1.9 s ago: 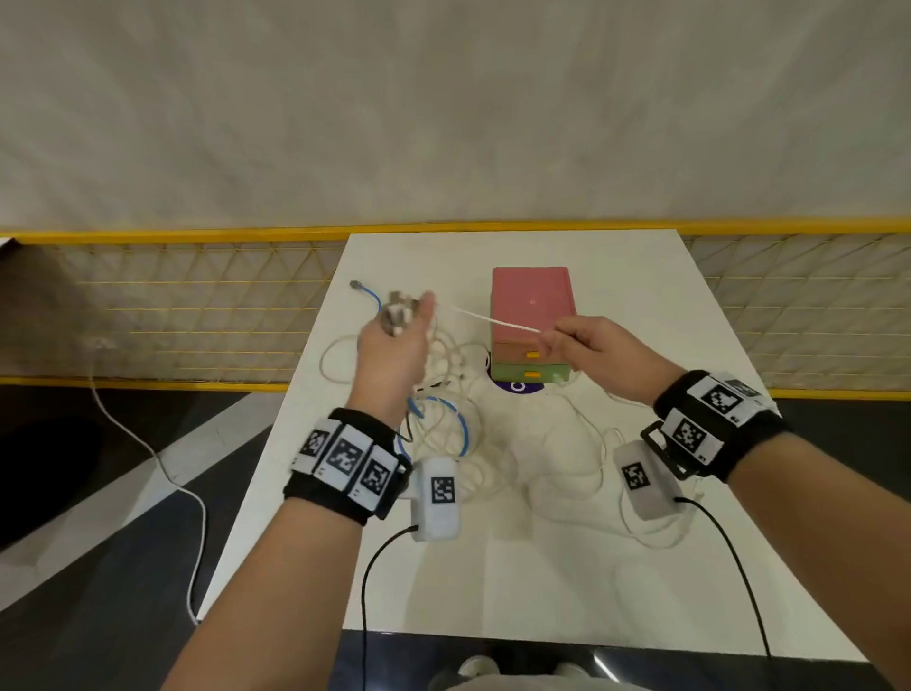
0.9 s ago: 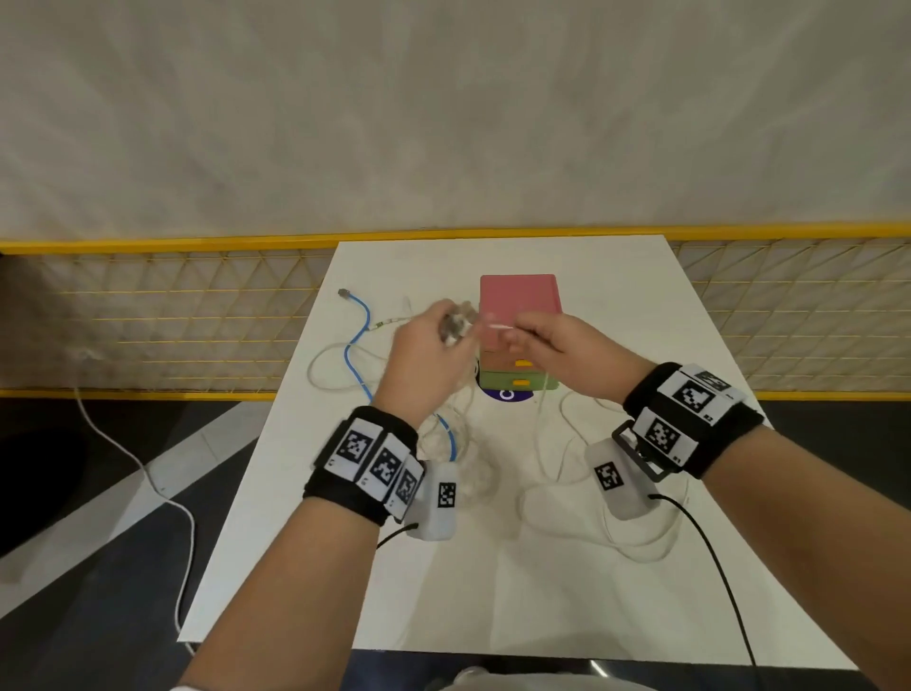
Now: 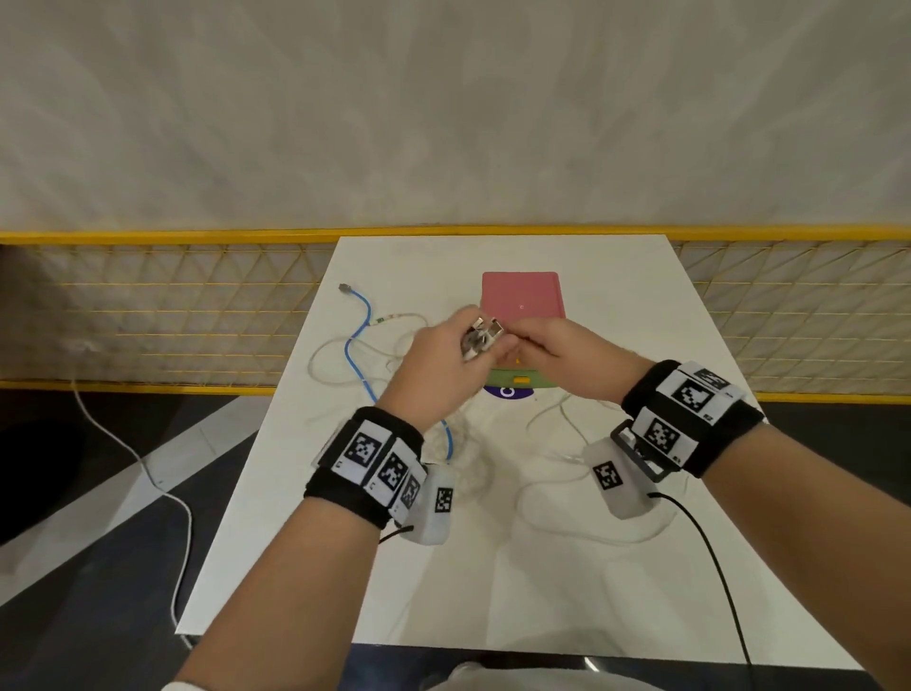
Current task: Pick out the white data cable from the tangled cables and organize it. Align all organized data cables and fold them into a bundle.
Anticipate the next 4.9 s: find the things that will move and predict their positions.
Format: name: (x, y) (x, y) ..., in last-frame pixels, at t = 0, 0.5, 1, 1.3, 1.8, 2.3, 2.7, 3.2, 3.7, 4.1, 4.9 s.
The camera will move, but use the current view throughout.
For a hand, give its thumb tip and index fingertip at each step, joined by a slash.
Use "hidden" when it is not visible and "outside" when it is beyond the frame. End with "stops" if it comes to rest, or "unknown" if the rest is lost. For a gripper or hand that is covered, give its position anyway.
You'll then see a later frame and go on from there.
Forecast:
white data cable: (569, 463) (565, 466) (586, 462) (588, 465) (583, 474) (564, 432) (523, 397) (523, 378) hidden hidden hidden
bundle of white, blue and black cables: (434, 406) (409, 397) (426, 394) (442, 366) (457, 374) (451, 371) (459, 368) (494, 371) (489, 403) (499, 405) (503, 387)
left hand: (511, 334)/(496, 335) (398, 299)/(382, 326) (476, 350)/(459, 339) (526, 336)/(514, 344) (550, 351)/(541, 358) (535, 320)/(529, 327) (504, 310)/(503, 333) (556, 316)/(543, 321) (547, 272)/(555, 297) (534, 293)/(572, 288) (504, 250)/(493, 296)
right hand: (502, 341)/(499, 362) (499, 332)/(516, 360) (577, 354)/(562, 355) (643, 418)/(633, 408) (612, 398)/(599, 397) (582, 357)/(589, 350) (520, 403)/(509, 391) (470, 397)/(472, 333) (481, 347)/(494, 376) (475, 365)/(496, 375) (484, 368)/(510, 398)

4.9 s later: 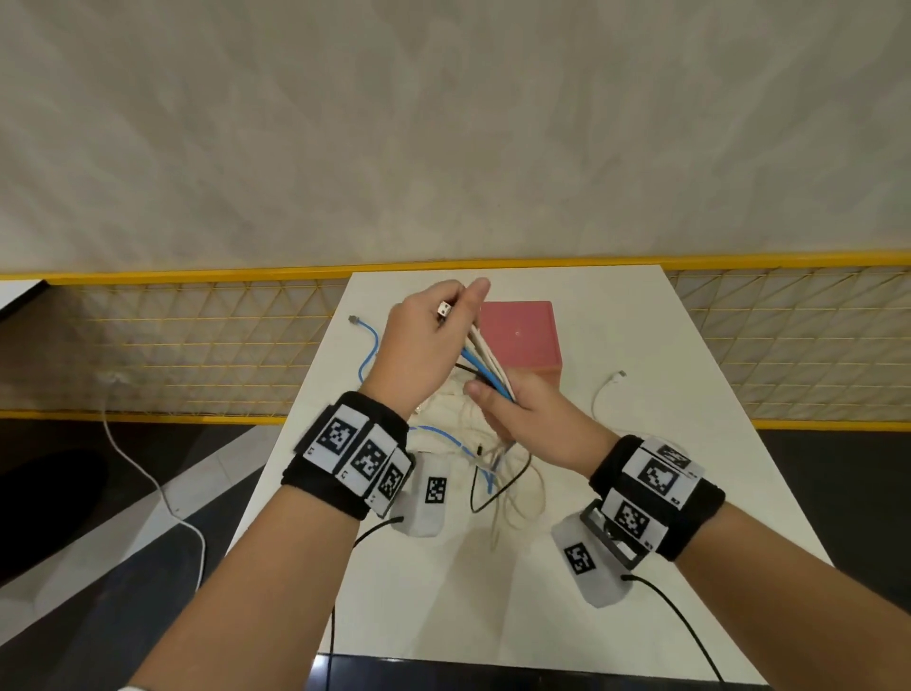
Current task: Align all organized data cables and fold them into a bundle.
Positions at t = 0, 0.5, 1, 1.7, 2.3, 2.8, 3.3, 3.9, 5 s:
bundle of white, blue and black cables: (484, 399) (503, 431) (513, 371) (510, 430) (497, 385) (487, 395) (495, 391) (491, 377) (499, 365)
left hand: (481, 279)/(475, 320) (514, 353)/(509, 358) (412, 254)/(425, 248) (518, 340)/(519, 358) (462, 282)/(469, 280) (446, 303)/(451, 295) (485, 300)/(445, 358) (484, 276)/(462, 333) (483, 266)/(446, 326)
right hand: (467, 382)/(490, 409) (481, 390)/(486, 405) (521, 346)/(550, 376) (496, 386)/(497, 390) (512, 380)/(517, 290) (495, 357)/(496, 368) (509, 360)/(513, 361) (484, 353)/(483, 286) (511, 331)/(498, 310)

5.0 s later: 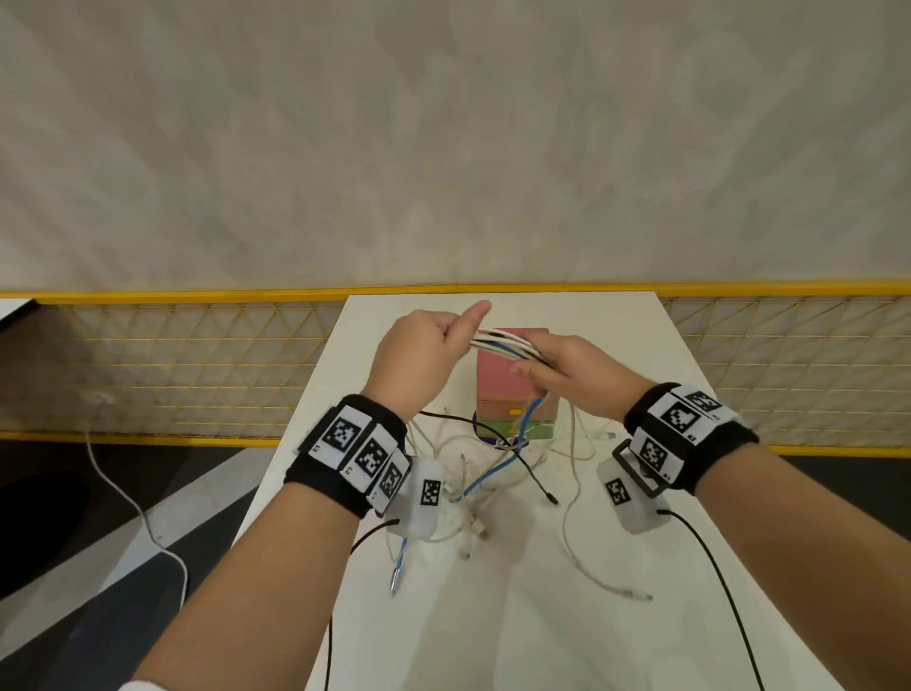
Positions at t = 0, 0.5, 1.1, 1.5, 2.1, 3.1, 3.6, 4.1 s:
bundle of white, blue and black cables: (498, 399) (481, 354) (481, 340) (463, 331) (431, 377) (464, 372) (437, 376) (446, 374)
left hand: (483, 299)/(445, 358) (437, 256)/(403, 319) (398, 231)/(386, 314) (366, 208)/(361, 286) (350, 219)/(343, 296) (403, 203)/(397, 277) (356, 214)/(359, 283) (362, 202)/(368, 270)
right hand: (511, 363)/(497, 341) (558, 394)/(561, 394) (570, 418)/(582, 433) (571, 432)/(572, 429) (613, 437)/(600, 450) (500, 453)/(498, 455) (537, 418)/(527, 443) (600, 438)/(594, 409)

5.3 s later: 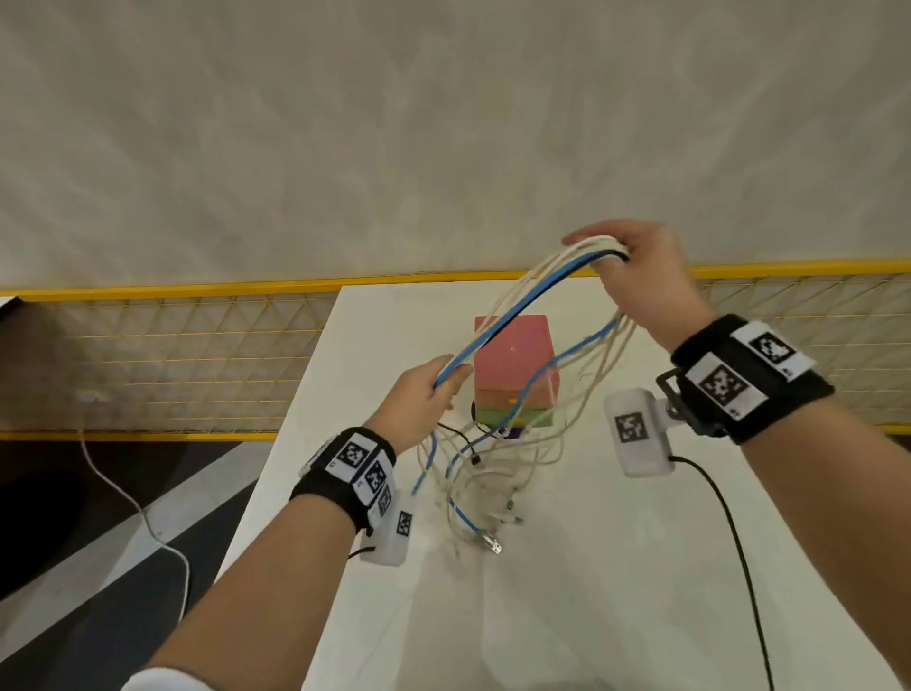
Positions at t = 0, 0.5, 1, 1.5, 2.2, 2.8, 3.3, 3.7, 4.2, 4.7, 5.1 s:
bundle of white, blue and black cables: (527, 328) (529, 413) (563, 396) (553, 448) (540, 441) (543, 443) (542, 438) (549, 444) (561, 438) (514, 398) (480, 370)
left hand: (468, 366)/(461, 391) (532, 346)/(529, 338) (480, 384)/(488, 380) (552, 378)/(548, 371) (570, 340)/(567, 322) (571, 338)/(557, 337) (527, 309)/(519, 327) (585, 391)/(573, 318) (531, 351)/(518, 368) (562, 338)/(530, 352) (436, 271)/(450, 299)
right hand: (604, 261)/(573, 247) (536, 357)/(514, 318) (615, 337)/(592, 331) (543, 394)/(541, 364) (526, 363)/(529, 395) (523, 378)/(524, 377) (511, 385)/(512, 386) (530, 390)/(526, 399) (565, 364)/(575, 387) (514, 378)/(507, 385) (507, 403)/(528, 432)

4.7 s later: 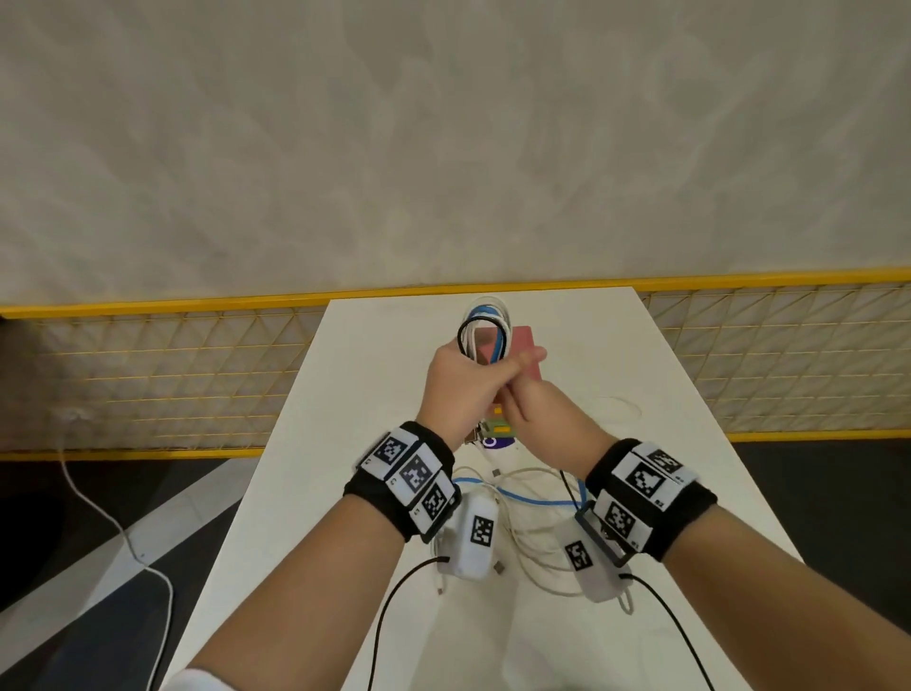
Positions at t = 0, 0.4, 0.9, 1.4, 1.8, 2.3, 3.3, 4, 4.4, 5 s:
bundle of white, blue and black cables: (495, 406) (461, 379) (475, 411) (481, 405) (486, 410) (455, 398) (451, 411) (453, 407) (471, 420) (426, 384)
left hand: (539, 347)/(510, 361) (417, 284)/(431, 311) (482, 354)/(470, 360) (501, 377)/(493, 405) (530, 366)/(502, 409) (460, 331)/(470, 357) (490, 389)/(469, 404) (480, 373)/(466, 400) (503, 356)/(499, 379) (452, 331)/(435, 362)
right hand: (495, 387)/(489, 394) (488, 411)/(509, 439) (526, 384)/(527, 401) (539, 394)/(538, 406) (513, 394)/(520, 414) (505, 435)/(501, 430) (506, 412)/(497, 394) (517, 396)/(516, 408) (483, 402)/(474, 400) (514, 456)/(507, 466)

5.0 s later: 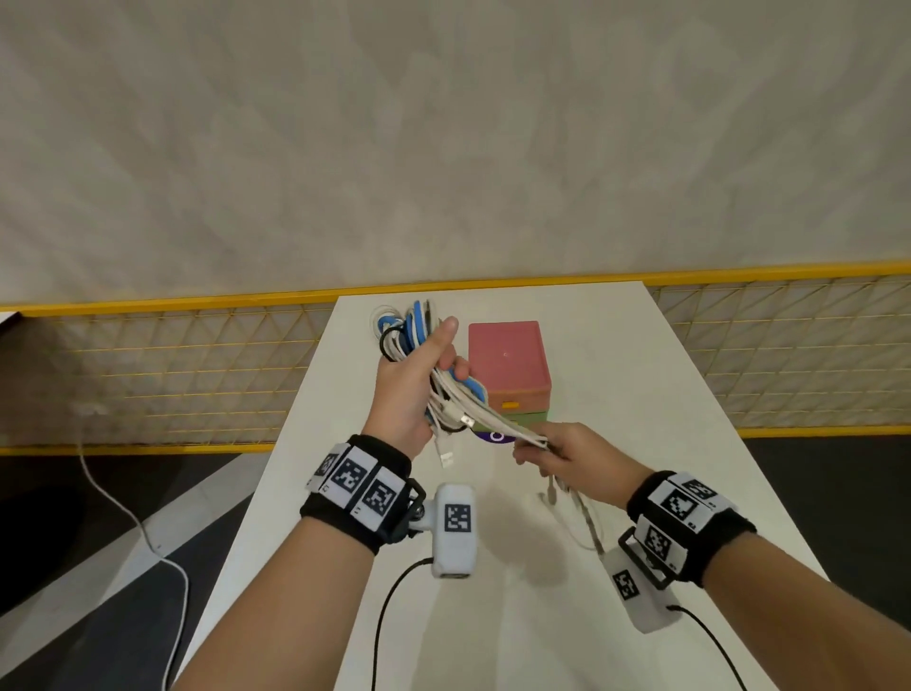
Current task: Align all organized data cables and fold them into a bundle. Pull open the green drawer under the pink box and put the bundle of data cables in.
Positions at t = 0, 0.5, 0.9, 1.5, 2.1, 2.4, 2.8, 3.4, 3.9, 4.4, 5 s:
bundle of white, blue and black cables: (434, 378) (484, 428) (492, 431) (480, 409) (472, 400) (435, 389) (467, 411) (484, 421) (488, 427) (484, 418) (490, 407)
left hand: (460, 325)/(443, 356) (532, 427)/(512, 430) (517, 432)/(511, 427) (523, 379)/(491, 363) (506, 374)/(496, 373) (465, 363)/(447, 358) (504, 395)/(485, 387) (512, 412)/(505, 396) (520, 425)/(514, 410) (511, 407)/(499, 390) (499, 429)/(495, 386)
right hand: (522, 449)/(515, 459) (533, 411)/(516, 387) (511, 414)/(497, 369) (506, 398)/(494, 401) (493, 463)/(492, 360) (531, 449)/(513, 453) (530, 419)/(509, 406) (519, 421)/(509, 408) (543, 376)/(535, 366) (521, 422)/(496, 419) (547, 418)/(554, 392)

